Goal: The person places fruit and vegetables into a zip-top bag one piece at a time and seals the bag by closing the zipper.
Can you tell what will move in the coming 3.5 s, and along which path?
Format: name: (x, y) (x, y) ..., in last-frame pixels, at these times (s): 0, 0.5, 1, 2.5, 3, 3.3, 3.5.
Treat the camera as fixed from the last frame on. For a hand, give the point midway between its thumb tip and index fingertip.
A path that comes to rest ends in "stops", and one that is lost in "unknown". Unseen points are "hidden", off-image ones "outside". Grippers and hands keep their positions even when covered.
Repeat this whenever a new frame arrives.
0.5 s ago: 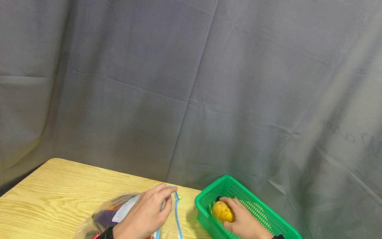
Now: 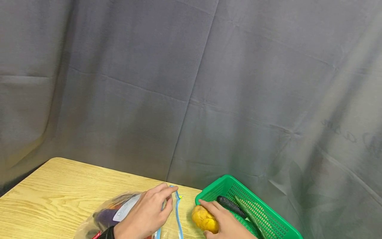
yellow potato: (205, 219) (184, 226) (170, 232) hidden hidden hidden hidden
right hand: (202, 210) (181, 218) (164, 223) unknown

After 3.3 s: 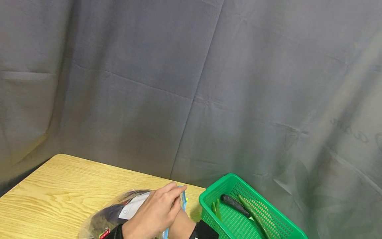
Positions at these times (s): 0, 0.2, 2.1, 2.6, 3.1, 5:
green cucumber: (255, 216) (255, 216) hidden hidden hidden (207, 232)

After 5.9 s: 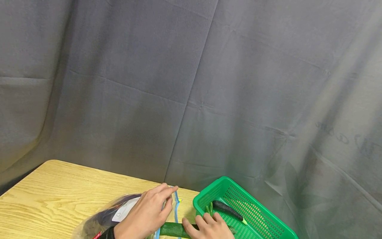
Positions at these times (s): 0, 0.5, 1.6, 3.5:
green cucumber: (187, 231) (168, 233) (139, 229) hidden
right hand: (186, 221) (171, 227) (161, 228) (164, 233)

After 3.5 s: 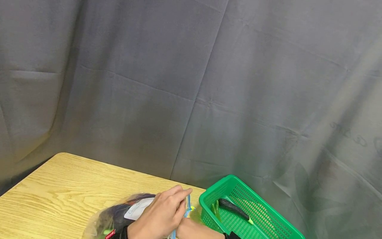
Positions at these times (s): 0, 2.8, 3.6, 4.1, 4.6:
slender dark eggplant: (234, 208) hidden (234, 204) (218, 220) (197, 236)

